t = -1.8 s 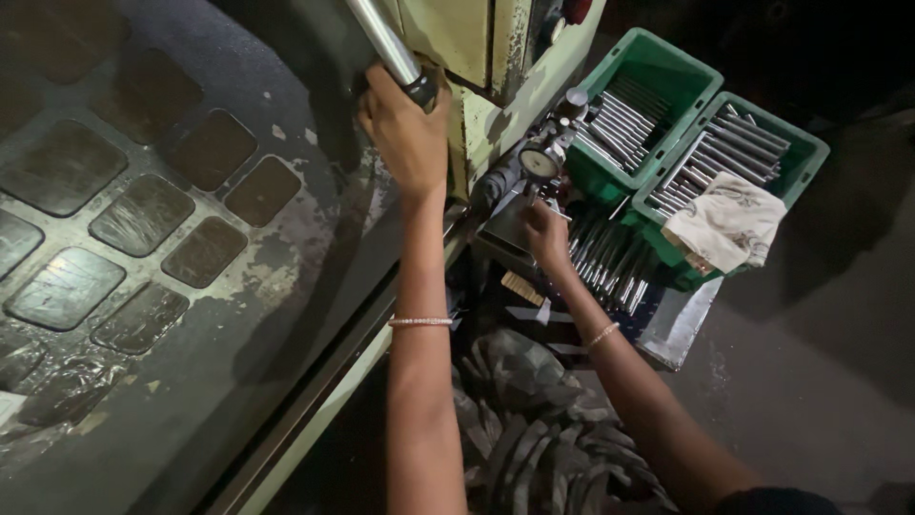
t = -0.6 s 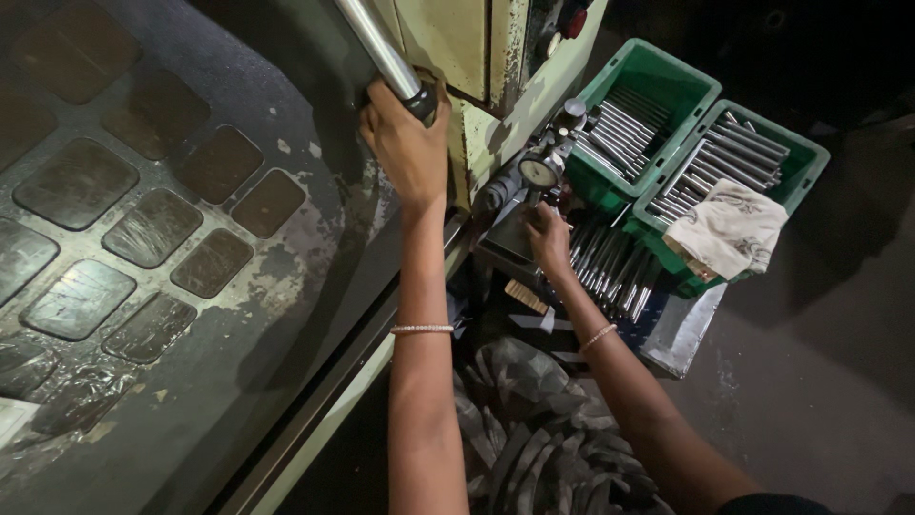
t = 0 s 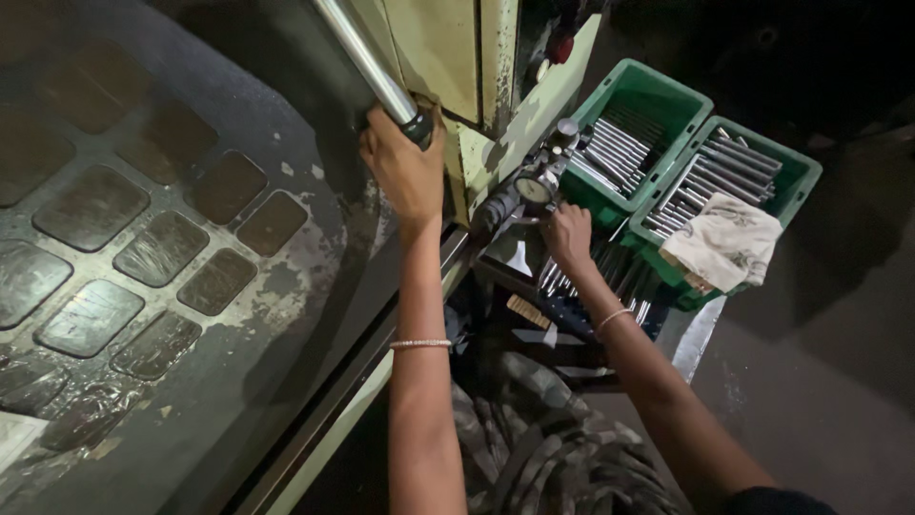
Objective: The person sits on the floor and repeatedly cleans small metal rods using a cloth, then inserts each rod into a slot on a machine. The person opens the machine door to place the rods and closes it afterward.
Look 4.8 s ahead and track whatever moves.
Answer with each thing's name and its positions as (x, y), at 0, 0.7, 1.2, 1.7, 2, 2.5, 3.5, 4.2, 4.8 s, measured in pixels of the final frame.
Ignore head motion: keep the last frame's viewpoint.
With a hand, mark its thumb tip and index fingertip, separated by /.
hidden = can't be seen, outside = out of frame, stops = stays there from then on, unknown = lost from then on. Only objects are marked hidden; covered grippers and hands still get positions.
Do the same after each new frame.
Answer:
short shiny metal rod: (538, 272) (529, 331) (539, 359) (569, 345) (549, 370) (513, 370) (508, 361) (492, 393) (537, 319)
dark flat steel gauge: hidden (504, 336) (477, 392) (544, 417) (526, 425) (498, 413) (491, 412) (468, 383) (465, 399)
tan notched gauge plate: hidden (511, 320) (530, 366) (565, 375) (546, 393) (516, 380) (510, 355) (463, 356) (514, 354)
left hand: (438, 112)/(395, 109) (483, 318)/(503, 303) (453, 375)/(469, 376) (539, 370)/(554, 377) (514, 360)/(527, 390) (486, 359)/(502, 369) (488, 343)/(505, 345) (430, 362)/(459, 358) (445, 345)/(469, 342)
right hand: (537, 219)/(545, 210) (529, 340)/(526, 314) (539, 374)/(535, 360) (575, 367)/(573, 361) (579, 393)/(570, 370) (547, 389)/(537, 366) (510, 392)/(507, 382) (497, 401)/(493, 379) (525, 337)/(516, 343)

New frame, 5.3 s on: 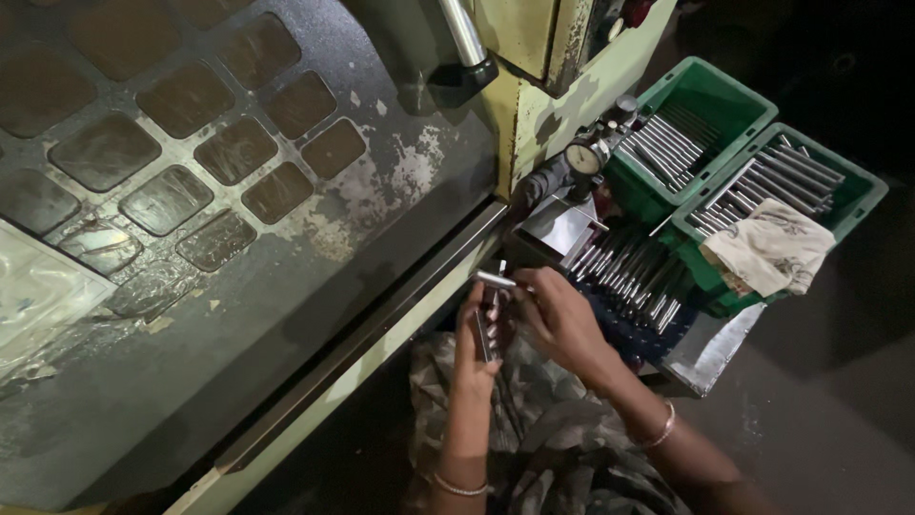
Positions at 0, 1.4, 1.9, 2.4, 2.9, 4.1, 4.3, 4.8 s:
short shiny metal rod: (497, 280) (529, 322) (559, 311) (474, 278) (490, 303) (501, 296) (495, 302) (493, 312)
dark flat steel gauge: (483, 335) (505, 340) (465, 332) (466, 335) (468, 334) (467, 352) (474, 352) (477, 360)
tan notched gauge plate: (499, 286) (529, 307) (545, 305) (477, 283) (484, 296) (479, 301) (491, 295) (492, 310)
left hand: (478, 288)/(495, 292) (514, 302)/(522, 325) (450, 300)/(461, 306) (453, 290)/(465, 280) (472, 285)/(488, 300) (457, 291)/(469, 319) (475, 285)/(485, 314) (479, 301)/(492, 325)
right hand: (521, 295)/(520, 276) (525, 340)/(524, 337) (540, 316)/(538, 331) (493, 303)/(486, 273) (491, 324)/(491, 298) (512, 305)/(513, 311) (505, 313)/(511, 307) (507, 323)/(500, 303)

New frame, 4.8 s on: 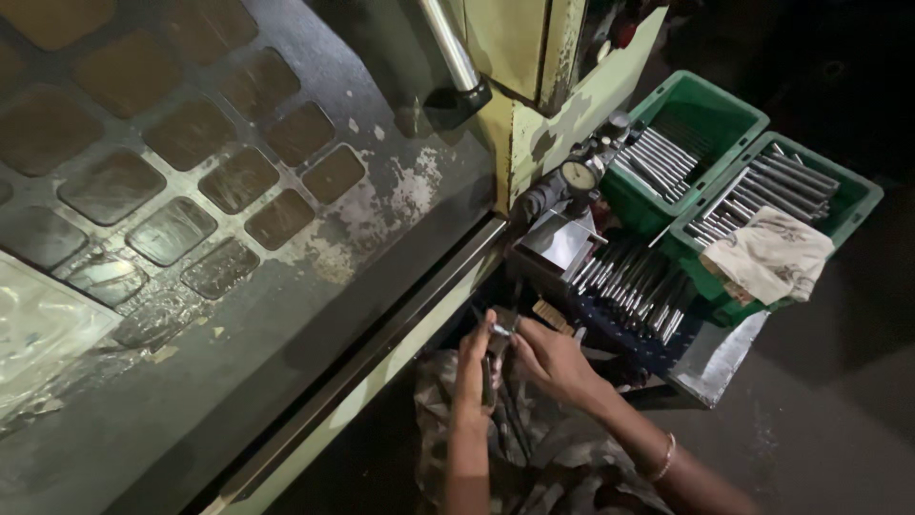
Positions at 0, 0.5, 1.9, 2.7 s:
short shiny metal rod: (502, 330) (509, 353) (508, 328) (496, 337)
dark flat steel gauge: (488, 379) (484, 396) (484, 372) (486, 347)
tan notched gauge plate: (500, 328) (499, 346) (502, 322) (460, 305)
left hand: (487, 319)/(501, 343) (482, 335)/(493, 357) (487, 308)/(494, 332) (459, 313)/(470, 304)
right hand: (516, 341)/(508, 321) (519, 361)/(522, 356) (516, 341)/(517, 340) (502, 351)/(503, 343)

